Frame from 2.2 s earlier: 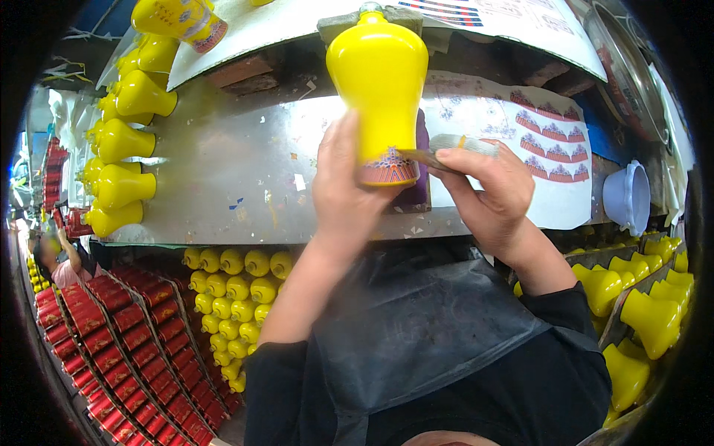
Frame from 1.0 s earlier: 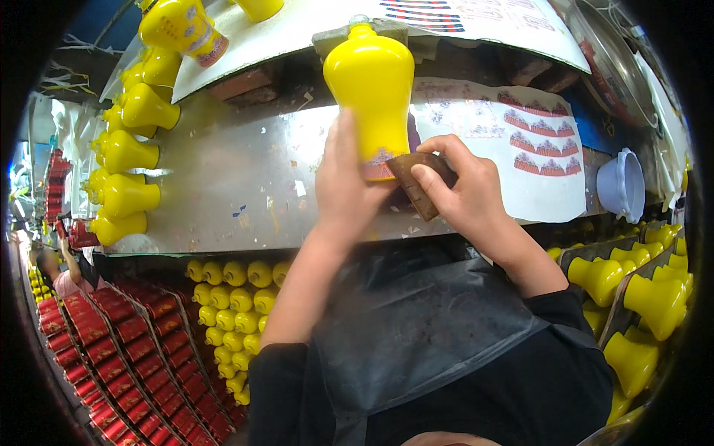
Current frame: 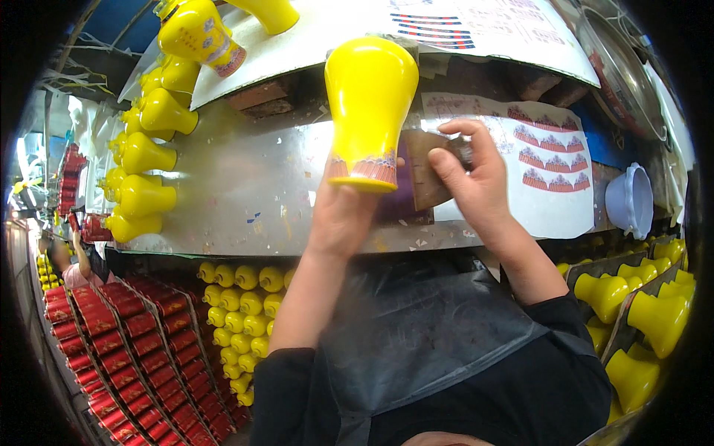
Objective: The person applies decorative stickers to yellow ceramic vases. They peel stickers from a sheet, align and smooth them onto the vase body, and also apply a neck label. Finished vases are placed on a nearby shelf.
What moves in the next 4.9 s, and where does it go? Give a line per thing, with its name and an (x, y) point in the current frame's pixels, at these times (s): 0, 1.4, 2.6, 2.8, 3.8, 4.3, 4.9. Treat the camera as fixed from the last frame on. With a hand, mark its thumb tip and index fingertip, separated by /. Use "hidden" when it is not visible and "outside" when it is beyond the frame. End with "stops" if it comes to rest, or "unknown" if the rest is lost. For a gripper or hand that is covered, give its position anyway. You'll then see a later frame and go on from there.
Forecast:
yellow ceramic vase: (369, 109) (380, 110) (379, 123) (379, 125) (387, 118) (382, 111) (382, 113)
brown flat scraper: (428, 167) hidden (511, 82) (522, 99) (550, 113) hidden hidden
translucent calligraphy sticker: hidden hidden hidden hidden (494, 82) (393, 92) (390, 105)
left hand: (344, 187)/(359, 133) (379, 176)/(356, 128) (377, 154)/(334, 109) (377, 156)/(336, 109) (388, 128)/(358, 90) (377, 103)/(329, 67) (364, 104)/(336, 69)
right hand: (433, 158)/(438, 136) (393, 208)/(377, 194) (515, 42)/(510, 38) (526, 65)/(521, 59) (491, 50)/(490, 58) (404, 146)/(408, 139) (415, 169)/(398, 138)

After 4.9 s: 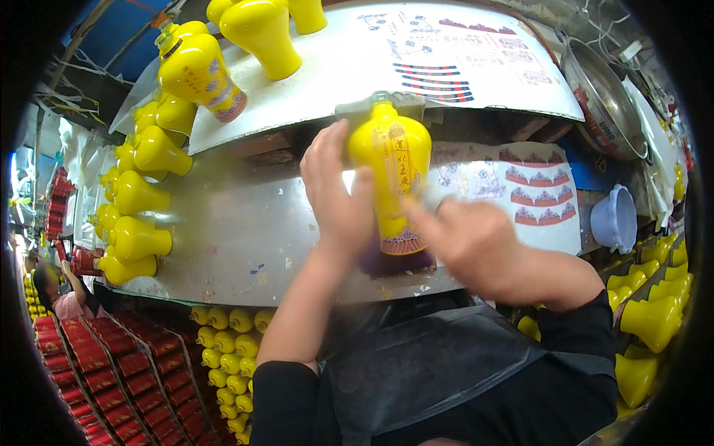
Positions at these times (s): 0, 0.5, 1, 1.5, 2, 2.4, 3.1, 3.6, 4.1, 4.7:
brown flat scraper: hidden (447, 213) (449, 225) (444, 250) (444, 250) (437, 218) (441, 216) (444, 219) (453, 252) (442, 258)
left hand: (375, 165)/(346, 126) (411, 190)/(370, 128) (387, 197)/(339, 138) (380, 195)/(343, 154) (391, 204)/(346, 155) (409, 181)/(377, 124) (405, 180)/(366, 126) (408, 209)/(344, 154) (374, 203)/(349, 165) (394, 206)/(350, 165)
right hand: (423, 226)/(408, 199) (411, 161)/(395, 129) (413, 172)/(412, 112) (416, 192)/(432, 139) (412, 198)/(432, 140) (409, 166)/(402, 128) (405, 169)/(390, 123) (406, 171)/(396, 124) (419, 194)/(430, 138) (413, 202)/(427, 145)

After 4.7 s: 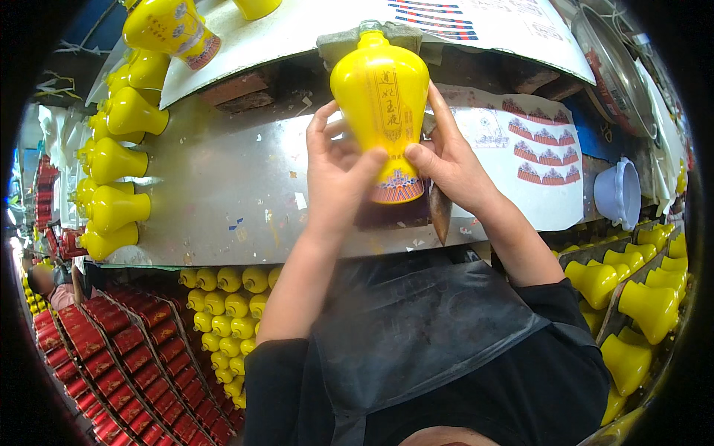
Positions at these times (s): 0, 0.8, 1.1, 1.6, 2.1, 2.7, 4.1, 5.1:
brown flat scraper: (440, 210) (436, 209) (436, 208) (437, 205) (437, 208) (443, 163) (448, 70) (392, 196)
left hand: (386, 149)/(335, 104) (388, 148)/(331, 99) (378, 144)/(332, 101) (384, 147)/(333, 100) (381, 148)/(333, 104) (400, 116)/(367, 60) (402, 118)/(345, 54) (363, 142)/(332, 102)
right hand: (407, 144)/(423, 85) (407, 135)/(417, 84) (409, 134)/(417, 84) (411, 131)/(419, 82) (408, 133)/(419, 86) (405, 109)/(388, 66) (451, 72)/(435, 46) (422, 201)/(408, 195)

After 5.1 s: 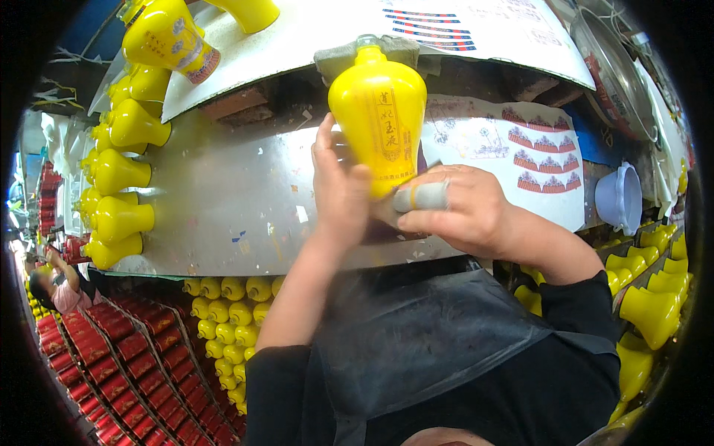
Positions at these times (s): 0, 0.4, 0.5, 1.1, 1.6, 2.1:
brown flat scraper: (390, 212) (435, 202) (440, 204) (404, 163) (418, 143) (405, 158)
translucent calligraphy sticker: (388, 124) (383, 123) (381, 122) (373, 120) (359, 125) (382, 119)
left hand: (362, 157)/(331, 117) (362, 164)/(332, 121) (362, 165)/(331, 121) (393, 192)/(328, 132) (391, 206)/(343, 150) (396, 209)/(343, 147)
right hand: (420, 215)/(406, 211) (410, 150)/(415, 114) (410, 155)/(414, 111) (418, 158)/(415, 129) (431, 157)/(434, 145) (423, 175)/(418, 167)

